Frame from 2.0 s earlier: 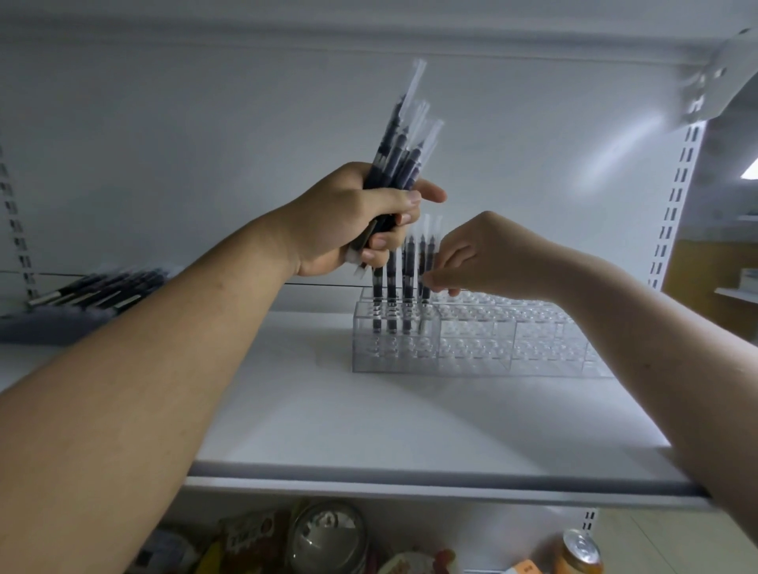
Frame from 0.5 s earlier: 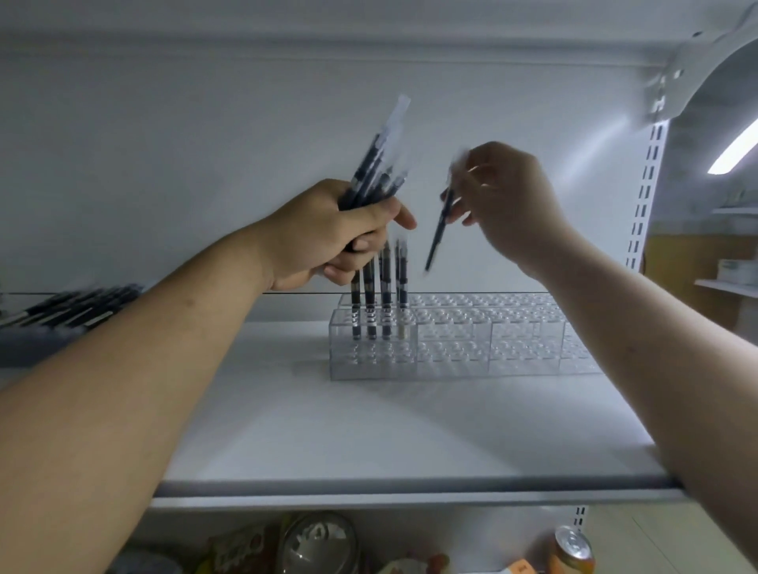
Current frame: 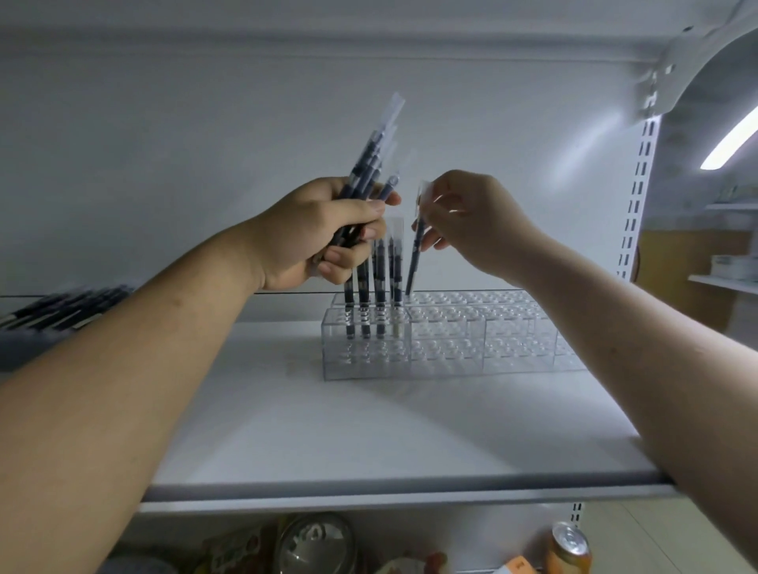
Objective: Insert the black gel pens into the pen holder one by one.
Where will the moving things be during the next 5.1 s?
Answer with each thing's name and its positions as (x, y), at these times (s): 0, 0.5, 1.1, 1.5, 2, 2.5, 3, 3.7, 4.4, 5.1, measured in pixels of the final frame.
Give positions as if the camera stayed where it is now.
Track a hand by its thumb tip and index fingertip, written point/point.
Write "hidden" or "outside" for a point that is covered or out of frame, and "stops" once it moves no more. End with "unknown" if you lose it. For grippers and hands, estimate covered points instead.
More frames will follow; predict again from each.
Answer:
black gel pen: (417, 241) (411, 264) (408, 271) (408, 271) (408, 271) hidden hidden hidden hidden hidden
black gel pen: hidden (396, 202) (394, 197) (406, 195) (438, 200) (414, 261) (411, 263) (409, 273) (409, 273) hidden
black gel pen: hidden hidden hidden hidden hidden (390, 200) (395, 203) (395, 203) (462, 171) (417, 251)
left hand: (379, 211)/(394, 211) (389, 215)/(410, 221) (388, 206)/(410, 217) (390, 212)/(399, 225) (384, 207)/(391, 230) (378, 206)/(396, 217) (383, 205)/(405, 211) (386, 205)/(395, 222) (382, 202)/(398, 227) (374, 202)/(393, 217)
right hand: (429, 205)/(428, 214) (412, 249)/(411, 239) (418, 225)/(424, 227) (421, 176)/(414, 191) (447, 173)/(442, 185) (413, 242)/(428, 247) (408, 245)/(416, 254) (416, 222)/(429, 224) (472, 130)/(472, 148) (411, 235)/(429, 238)

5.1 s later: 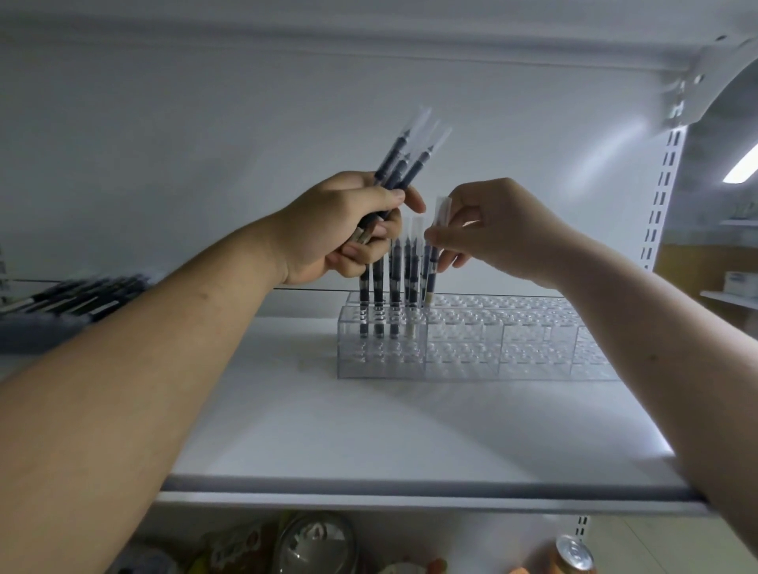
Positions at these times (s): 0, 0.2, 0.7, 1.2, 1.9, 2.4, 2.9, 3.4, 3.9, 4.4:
bunch of black gel pens: (393, 180) (394, 181) (396, 185) (400, 190) (402, 194) (415, 208) (418, 220) (419, 218) (418, 219) (413, 220)
black gel pen: (435, 252) (435, 256) (430, 260) (427, 276) (428, 276) (428, 276) (428, 276) (428, 276) hidden hidden
black gel pen: (406, 180) (409, 183) (413, 185) (415, 191) (462, 167) (451, 237) (441, 265) (443, 270) (440, 274) (436, 274)
left hand: (396, 201)/(414, 217) (397, 204)/(415, 220) (399, 209)/(417, 224) (404, 211)/(417, 226) (416, 215)/(434, 230) (424, 218)/(423, 229) (421, 227)/(424, 241) stops
right hand: (430, 236)/(447, 240) (432, 243)/(446, 244) (425, 241)/(439, 250) (422, 280)/(439, 266) (475, 151)/(469, 166) (457, 209)/(458, 222) (439, 248)/(451, 262) (443, 251)/(454, 267) (437, 267)/(446, 277) (431, 266)/(443, 273)

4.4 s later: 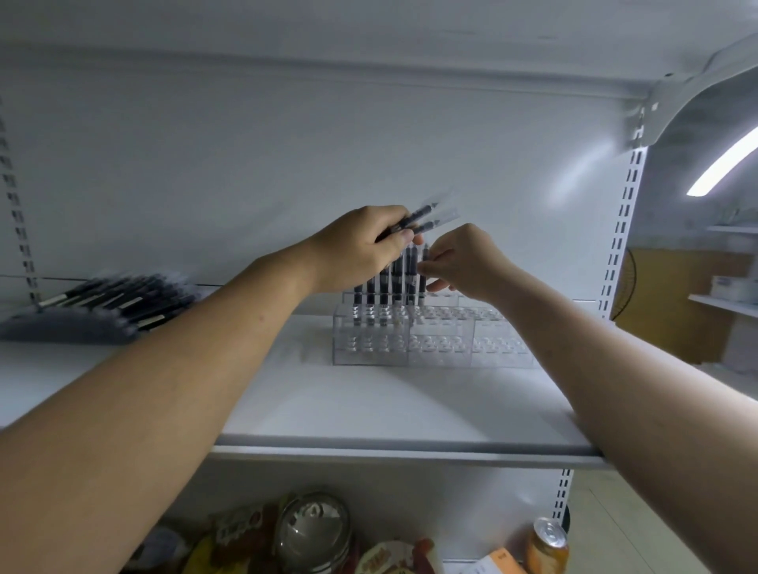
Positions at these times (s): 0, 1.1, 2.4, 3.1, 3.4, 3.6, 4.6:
black gel pen: hidden (411, 242) (431, 247) (416, 274) (420, 275) (422, 272) hidden
black gel pen: hidden (402, 232) (403, 219) (406, 222) (407, 223) (406, 223) (430, 243)
left hand: (407, 233)/(413, 249) (403, 243)/(408, 259) (402, 224)/(411, 241) (394, 225)/(410, 243) (393, 225)/(410, 243) (394, 227)/(410, 243) (419, 239)/(419, 191)
right hand: (418, 269)/(429, 275) (424, 304)/(422, 289) (442, 226)/(439, 232) (414, 248)/(414, 253) (422, 264)/(427, 276) (424, 269)/(429, 276) (443, 215)/(442, 223)

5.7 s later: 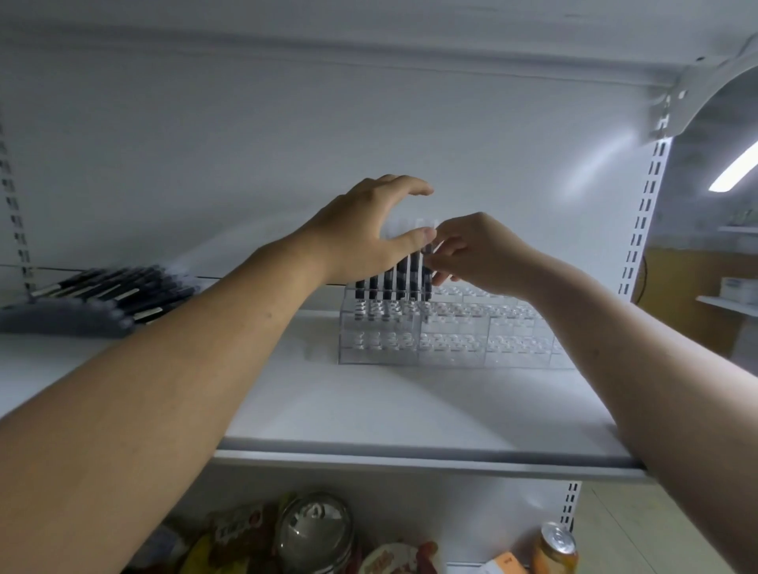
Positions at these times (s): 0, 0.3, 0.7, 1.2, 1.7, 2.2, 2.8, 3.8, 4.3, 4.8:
bunch of black gel pens: hidden hidden hidden hidden (189, 315) (188, 317) (214, 294) (442, 202) (427, 211) (424, 213)
black gel pen: hidden hidden hidden hidden hidden hidden hidden hidden (454, 221) (511, 187)
left hand: (429, 231)/(429, 190) (424, 231)/(424, 190) (376, 201)/(367, 175) (215, 311)/(162, 298) (212, 330)/(156, 294) (212, 328)/(179, 295) (206, 314)/(186, 321) (469, 212)/(460, 216) (452, 221)/(450, 230) (452, 226)/(437, 232)
right hand: (427, 262)/(430, 264) (432, 233)/(446, 225) (389, 206)/(398, 178) (213, 233)/(220, 222) (231, 230)/(235, 234) (234, 232)/(237, 243) (236, 221)/(238, 236) (504, 152)/(482, 190) (460, 198)/(451, 220) (531, 160)/(513, 176)

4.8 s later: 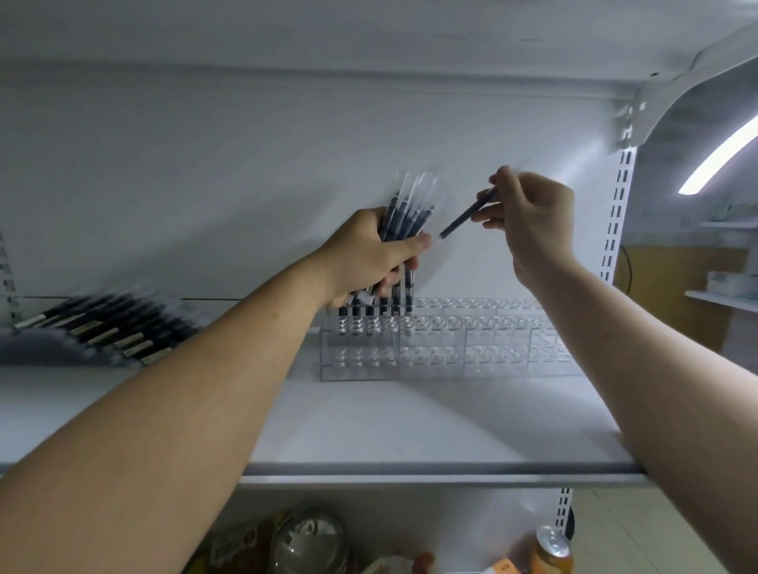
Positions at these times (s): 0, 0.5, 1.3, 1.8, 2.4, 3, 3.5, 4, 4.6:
bunch of black gel pens: (399, 231) (394, 216) (396, 221) (398, 230) (394, 231) (381, 216) (393, 219) (397, 224) (399, 228)
black gel pen: (480, 204) (434, 256) (421, 283) (419, 288) (419, 288) hidden hidden hidden hidden
black gel pen: hidden hidden hidden hidden (437, 221) (432, 253) (423, 275) (421, 277) (423, 285)
left hand: (427, 242)/(413, 248) (421, 208)/(409, 232) (422, 213)/(414, 233) (422, 229)/(418, 241) (424, 227)/(423, 238) (410, 220)/(393, 235) (417, 221)/(403, 236) (422, 226)/(408, 243) (424, 233)/(407, 249)
right hand: (501, 175)/(484, 191) (437, 232)/(439, 248) (420, 274)/(424, 272) (446, 220)/(436, 220) (458, 200)/(447, 213) (443, 227)/(443, 235) (422, 258)/(428, 259) (424, 261)/(432, 262) (424, 275)/(431, 288)

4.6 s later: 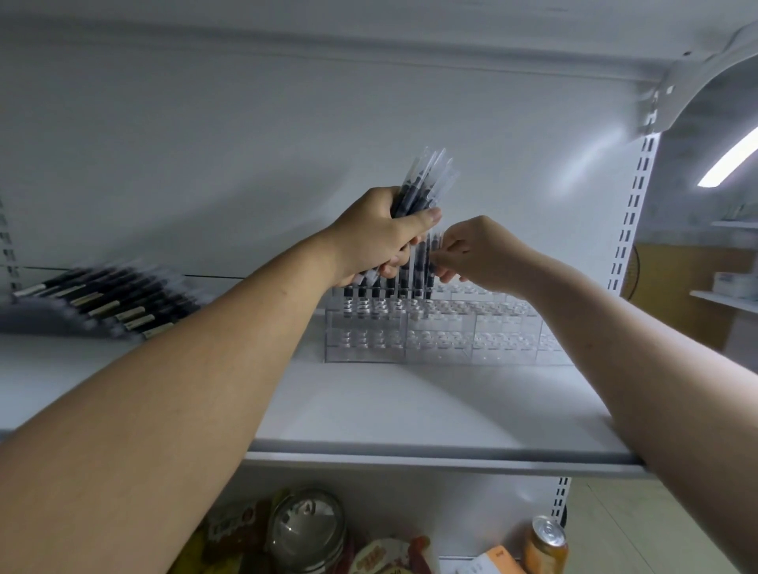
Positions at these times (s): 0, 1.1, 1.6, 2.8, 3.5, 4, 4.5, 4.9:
bunch of black gel pens: (411, 207) (407, 204) (404, 193) (411, 205) (409, 200) (406, 198) (407, 201) (410, 204)
black gel pen: hidden (444, 196) (443, 239) (433, 266) (433, 272) (433, 272) (433, 272) hidden
black gel pen: hidden hidden hidden hidden (423, 217) (448, 199) (458, 230) (448, 243)
left hand: (436, 213)/(418, 229) (431, 205)/(431, 214) (429, 196)/(418, 215) (434, 209)/(415, 231) (437, 197)/(434, 217) (433, 202)/(434, 212) (428, 205)/(421, 221) (431, 208)/(423, 229)
right hand: (433, 258)/(440, 272) (467, 175)/(457, 190) (455, 198)/(452, 212) (433, 243)/(438, 254) (448, 193)/(441, 204) (480, 175)/(470, 181) (472, 192)/(467, 197) (456, 210)/(453, 215)

